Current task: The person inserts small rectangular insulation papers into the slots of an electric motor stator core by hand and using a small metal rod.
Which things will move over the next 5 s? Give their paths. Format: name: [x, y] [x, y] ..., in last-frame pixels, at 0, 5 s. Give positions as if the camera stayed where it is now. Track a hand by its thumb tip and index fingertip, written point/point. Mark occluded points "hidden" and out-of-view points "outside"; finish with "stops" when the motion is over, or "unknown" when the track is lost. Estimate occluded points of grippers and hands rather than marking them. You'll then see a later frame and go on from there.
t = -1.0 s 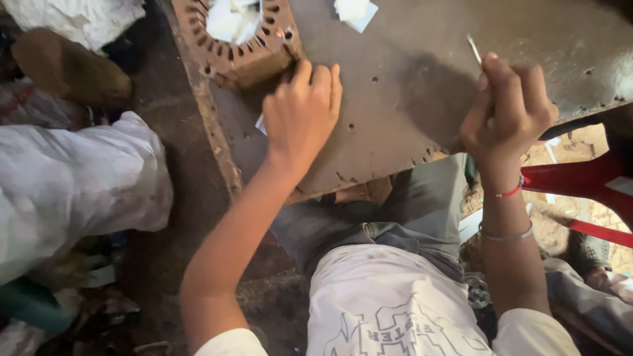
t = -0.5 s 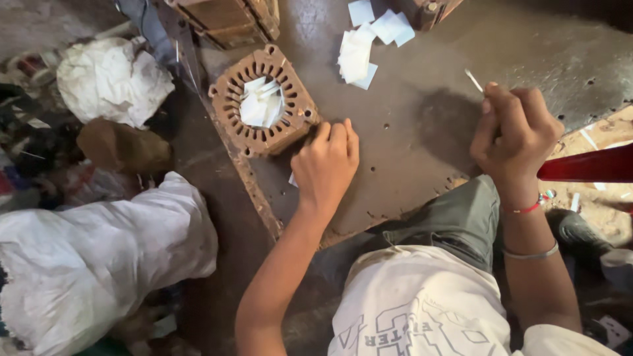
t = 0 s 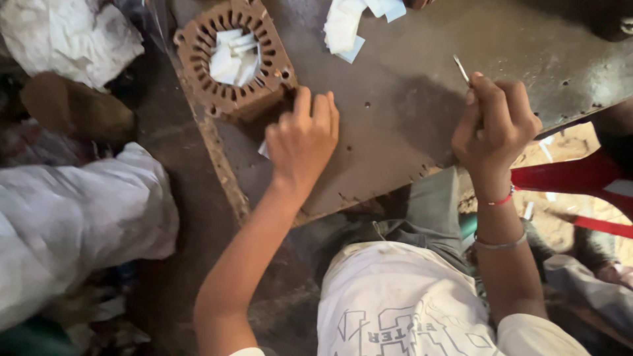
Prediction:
small metal rod: [462, 69] [449, 79]
right hand: [483, 98]/[475, 84] [461, 100]/[457, 90]

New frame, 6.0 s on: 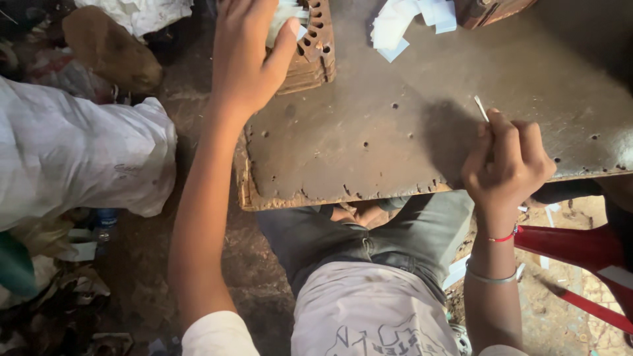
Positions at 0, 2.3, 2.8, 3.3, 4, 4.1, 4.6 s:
small metal rod: [482, 110] [462, 142] [464, 129] [464, 131] [462, 140] [463, 143] [452, 143]
right hand: [491, 129]/[490, 119] [488, 137]/[483, 123] [482, 143]/[474, 126] [476, 144]/[471, 131] [478, 144]/[472, 133] [480, 148]/[473, 137] [479, 144]/[474, 140]

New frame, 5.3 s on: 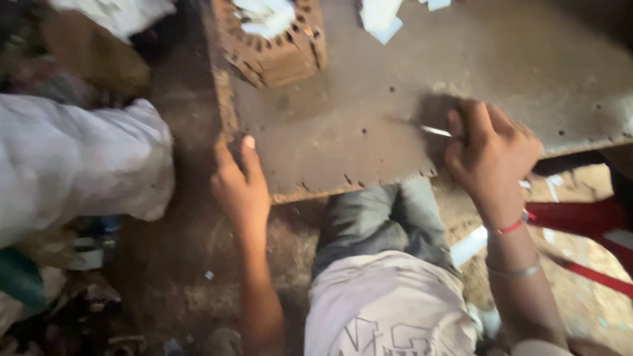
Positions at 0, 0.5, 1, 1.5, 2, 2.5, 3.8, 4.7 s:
small metal rod: [437, 132] [614, 40] [582, 51] [529, 77] [472, 114] [408, 150] [414, 182] [399, 172]
small white insulation paper: [439, 4] [439, 4] [444, 37] [412, 172] [395, 161] [383, 154] [381, 160] [377, 159]
left hand: [248, 141]/[226, 131] [320, 139]/[328, 121] [442, 88]/[432, 47] [402, 195]/[402, 180] [388, 169]/[405, 147] [395, 192]/[392, 164] [370, 178]/[380, 161] [381, 196]/[383, 166]
right hand: [456, 112]/[462, 115] [561, 44]/[541, 65] [544, 54]/[523, 70] [507, 68]/[511, 87] [485, 124]/[471, 99] [451, 183]/[417, 152] [467, 212]/[428, 180] [441, 194]/[404, 165]

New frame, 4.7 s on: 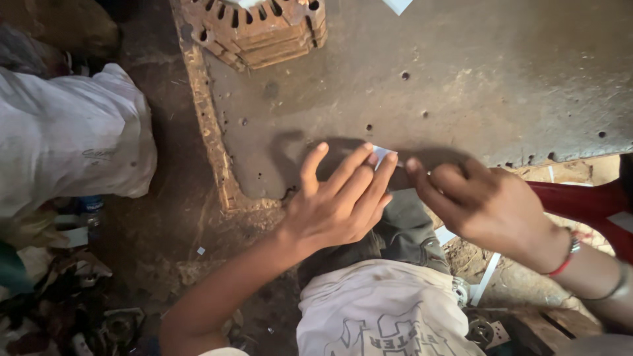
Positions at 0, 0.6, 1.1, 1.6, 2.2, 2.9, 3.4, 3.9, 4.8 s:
small metal rod: [404, 167] [489, 132] [493, 135] [505, 141] [469, 148] [416, 148] [409, 193] [417, 171] [401, 184]
small white insulation paper: [383, 157] [336, 80] hidden hidden hidden hidden hidden hidden hidden
small white insulation paper: outside outside outside [436, 36] [405, 143] [399, 150] [392, 152] [387, 168] [388, 165]
left hand: [383, 195]/[387, 161] [304, 100]/[321, 98] unknown
right hand: [450, 193]/[411, 161] [502, 152]/[496, 132] [500, 157]/[495, 132] [508, 161]/[496, 140] [487, 165]/[479, 145] [462, 195]/[430, 150] [457, 215]/[416, 195] [471, 205]/[437, 172] [453, 199]/[416, 179]

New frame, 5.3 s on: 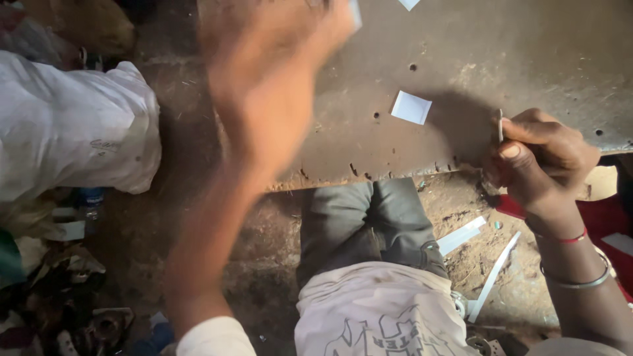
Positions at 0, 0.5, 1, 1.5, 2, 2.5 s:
small metal rod: [500, 127] [500, 133] [426, 149] [416, 152] [413, 221] [409, 153]
small white insulation paper: [411, 108] [411, 108] [395, 149] [395, 152] [389, 144] [385, 156]
right hand: [504, 148]/[501, 127] [504, 153]/[501, 133] [471, 175]/[444, 149] [461, 179]/[429, 150] [459, 225]/[422, 210] [458, 187]/[421, 150]

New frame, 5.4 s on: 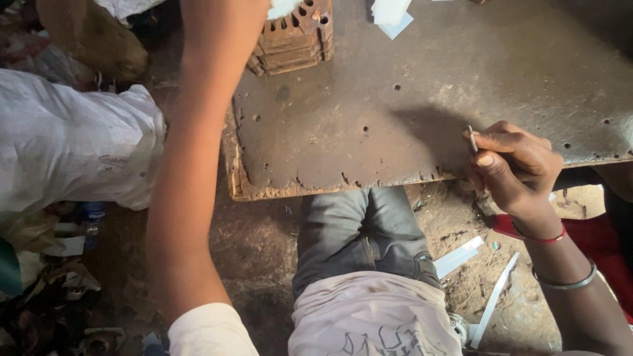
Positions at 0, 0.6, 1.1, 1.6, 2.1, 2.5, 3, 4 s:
small metal rod: [473, 139] [473, 143] [508, 131] [398, 151] [400, 172] [395, 166] [390, 158] [424, 152]
small white insulation paper: hidden hidden [441, 26] [380, 154] [388, 153] [370, 148] [372, 159] hidden
small white insulation paper: hidden hidden [452, 22] [440, 35] stops
right hand: [481, 155]/[472, 139] [482, 158]/[475, 145] [508, 155]/[496, 138] [445, 192]/[407, 151] [449, 195]/[403, 171] [438, 255]/[395, 232] [439, 193]/[400, 159] [455, 177]/[427, 160]

